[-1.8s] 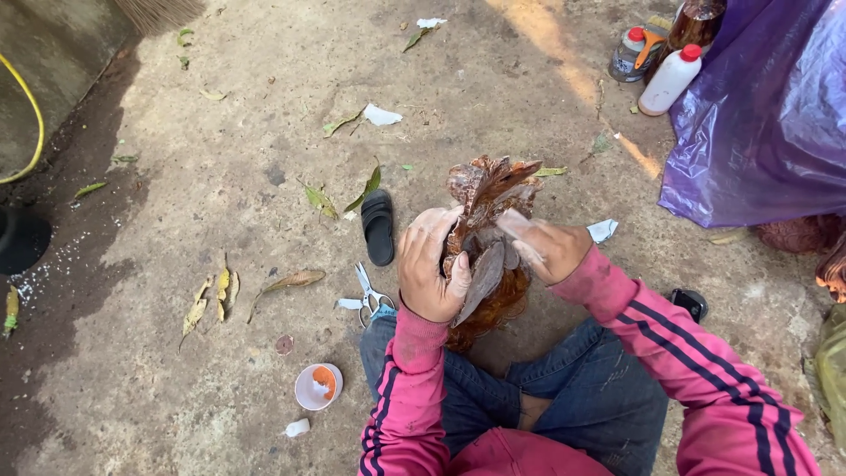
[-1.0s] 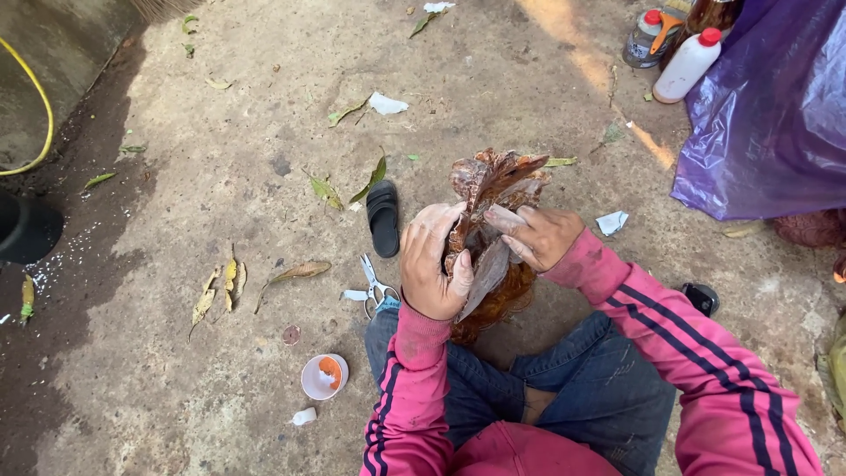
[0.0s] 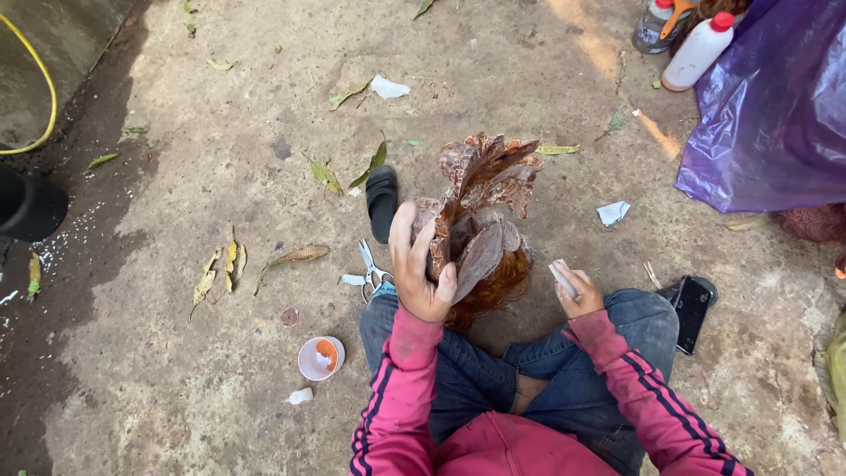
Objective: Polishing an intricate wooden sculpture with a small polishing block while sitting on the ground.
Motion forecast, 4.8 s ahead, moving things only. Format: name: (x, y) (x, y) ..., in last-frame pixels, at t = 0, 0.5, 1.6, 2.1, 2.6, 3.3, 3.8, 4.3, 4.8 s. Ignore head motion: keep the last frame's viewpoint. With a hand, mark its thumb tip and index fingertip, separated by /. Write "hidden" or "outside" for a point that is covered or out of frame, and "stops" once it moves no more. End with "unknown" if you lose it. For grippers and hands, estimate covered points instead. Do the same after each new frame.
carved wooden sculpture: (478, 230) (474, 215) (470, 220) (462, 219) (464, 228) (454, 230) (454, 230) (448, 229) (441, 230)
small white polishing block: (562, 279) (552, 274) hidden hidden hidden (496, 336) (491, 285) (501, 275) (498, 276)
left hand: (454, 268)/(434, 221) (474, 293)/(419, 264) (471, 272)/(406, 249) (433, 254)/(389, 214) (419, 252)/(370, 218) (504, 337)/(498, 328) (483, 277)/(493, 278) (502, 267)/(496, 273) (502, 265)/(496, 269)
right hand: (554, 286)/(552, 264) (536, 277)/(547, 267) (504, 211)/(519, 199) (503, 242)/(515, 227) (515, 261)/(521, 250) (498, 352)/(501, 318) (561, 331)/(560, 309) (562, 335)/(557, 317) (556, 336)/(551, 322)

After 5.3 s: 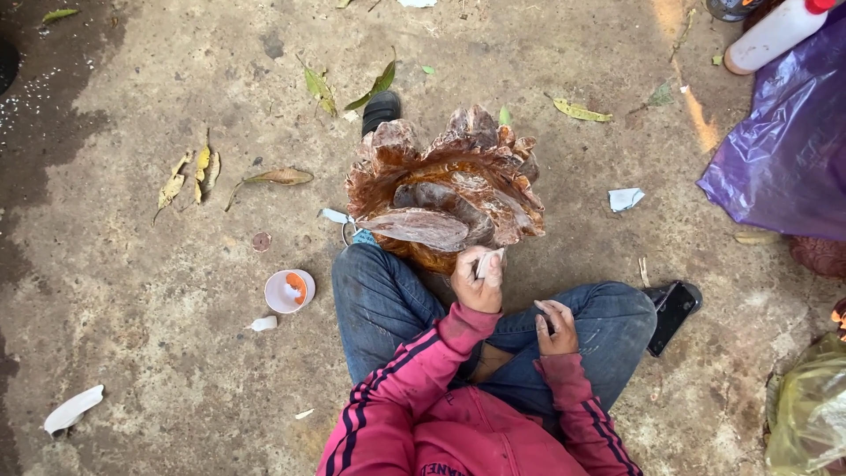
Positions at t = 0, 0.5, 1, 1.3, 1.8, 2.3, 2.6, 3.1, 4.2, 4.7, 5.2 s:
small white polishing block: (489, 263) (493, 261) (492, 260) (492, 261) (488, 267) (494, 263) (492, 260) (498, 257) (491, 245) (504, 234) (505, 236)
left hand: (501, 255)/(496, 252) (499, 254)/(493, 252) (499, 252)/(495, 252) (499, 253)/(495, 250) (494, 261)/(490, 256) (502, 256)/(494, 254) (498, 259)/(490, 255) (497, 252)/(496, 251) (498, 238)/(497, 236) (511, 230)/(505, 225) (512, 229)/(508, 225)

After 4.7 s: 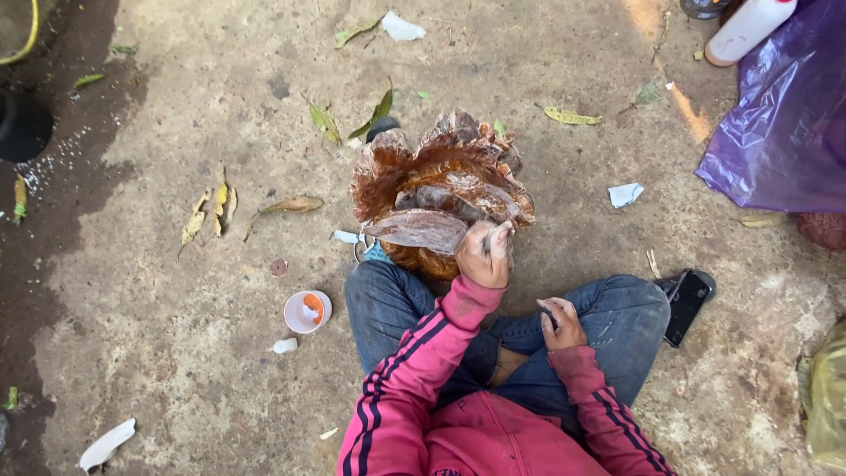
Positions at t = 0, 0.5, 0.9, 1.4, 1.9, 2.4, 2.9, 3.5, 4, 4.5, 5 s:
small white polishing block: (497, 238) (497, 239) (497, 239) (493, 226) (491, 229) (489, 218) (490, 225) (489, 232) (492, 225) (487, 224) (483, 230)
left hand: (503, 233)/(497, 229) (503, 232)/(500, 228) (502, 232)/(498, 230) (500, 220)/(496, 218) (497, 220)/(494, 218) (493, 209)/(493, 205) (493, 216)/(494, 214) (492, 225)/(496, 220) (491, 217)/(489, 207) (490, 221)/(490, 211) (489, 225)/(488, 212)
right hand: (541, 313)/(537, 301) (539, 313)/(535, 300) (538, 313)/(533, 300) (538, 315)/(533, 302) (538, 313)/(533, 300) (538, 317)/(533, 303) (537, 314)/(532, 301) (540, 313)/(534, 299) (541, 317)/(539, 300) (587, 293)/(584, 271) (581, 289)/(578, 271)

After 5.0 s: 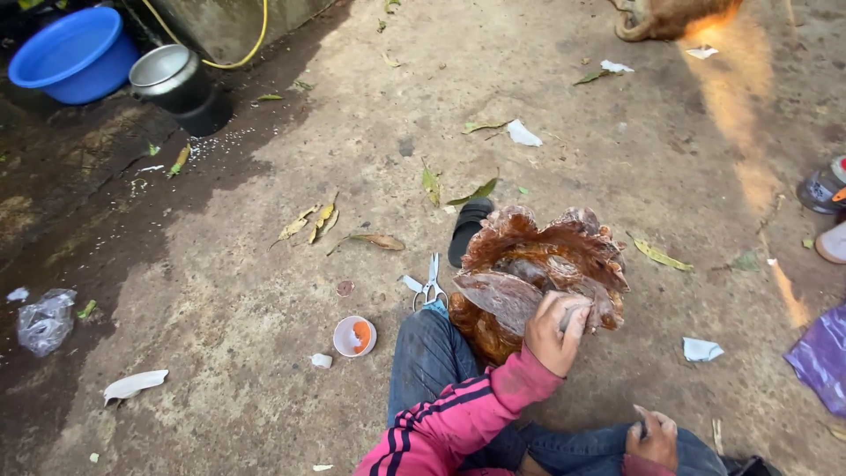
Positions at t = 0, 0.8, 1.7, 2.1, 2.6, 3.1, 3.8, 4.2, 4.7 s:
small white polishing block: (575, 316) (571, 314) (566, 315) (573, 317) (579, 318) (574, 319) (571, 323) (581, 315) (574, 370)
left hand: (582, 313)/(585, 302) (575, 311)/(580, 302) (575, 313)/(574, 302) (581, 313)/(585, 304) (583, 315)/(587, 306) (577, 316)/(585, 313) (573, 320)/(581, 319) (583, 313)/(589, 309) (577, 376)/(589, 367)
right hand: (637, 426)/(638, 405) (630, 421)/(631, 401) (631, 422)/(631, 401) (634, 427)/(635, 406) (636, 423)/(637, 403) (634, 421)/(631, 403) (633, 426)/(631, 409) (632, 423)/(631, 407) (609, 410)/(604, 396)

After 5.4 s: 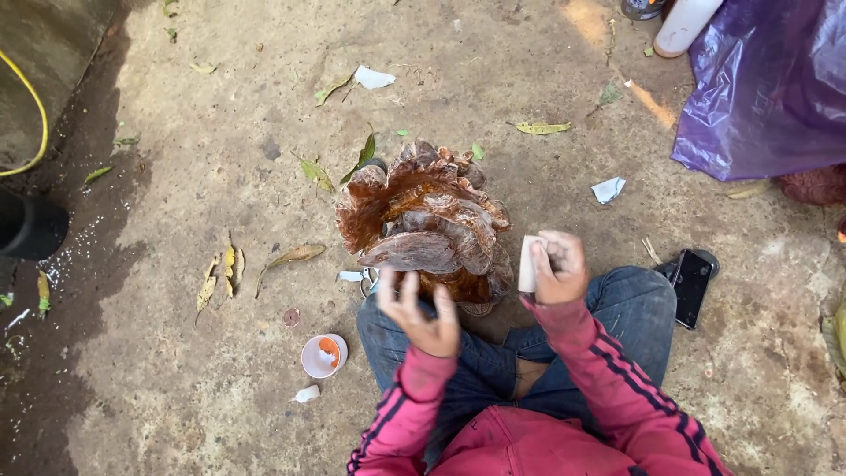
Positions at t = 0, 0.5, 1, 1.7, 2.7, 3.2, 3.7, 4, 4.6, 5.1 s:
small white polishing block: (531, 263) (506, 245) (503, 255) (515, 245) (510, 251) (520, 257) (509, 251) (525, 267) (515, 259) (506, 258)
left hand: (445, 282)/(416, 263) (372, 214)/(352, 197) (373, 214)/(352, 196) (370, 217)/(348, 198) (372, 217)/(348, 200) (373, 216)/(350, 199) (372, 216)/(350, 201) (373, 214)/(351, 200) (368, 215)/(340, 203) (365, 219)/(339, 207)
right hand: (532, 243)/(539, 230) (510, 228)/(512, 226) (512, 232)/(514, 236) (518, 223)/(525, 228) (513, 232)/(522, 237) (519, 232)/(528, 233) (512, 226)/(515, 226) (525, 244)/(533, 245) (513, 250)/(515, 249) (499, 246)/(502, 251)

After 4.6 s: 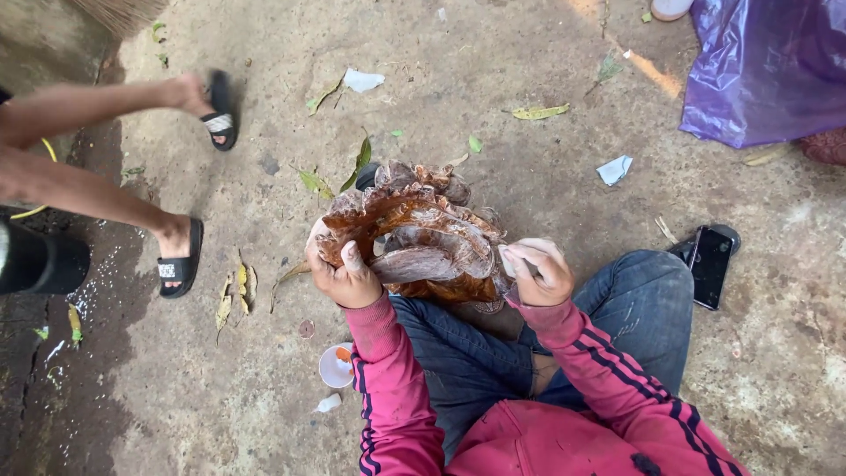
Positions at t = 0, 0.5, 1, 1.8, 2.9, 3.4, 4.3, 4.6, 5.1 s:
carved wooden sculpture: (416, 242) (411, 239) (414, 241) (418, 243) (408, 255) (410, 261) (410, 255) (413, 245) (408, 247)
small white polishing block: (509, 260) (499, 261) (498, 267) (499, 251) (469, 253) (489, 240) (492, 255) (534, 241) (516, 288)
left hand: (356, 234)/(328, 225) (354, 239)/(328, 229) (355, 237)/(326, 229) (362, 239)/(341, 223) (363, 241)/(340, 229) (362, 243)/(339, 231) (360, 239)/(338, 227) (359, 238)/(338, 223) (338, 251)/(308, 244)
right hand: (506, 252)/(508, 251) (492, 250)/(494, 254) (493, 249)/(500, 253) (500, 234)/(511, 237) (487, 212)/(482, 217) (501, 194)/(507, 205) (510, 196)/(513, 202) (537, 206)/(550, 203) (514, 268)/(510, 261)

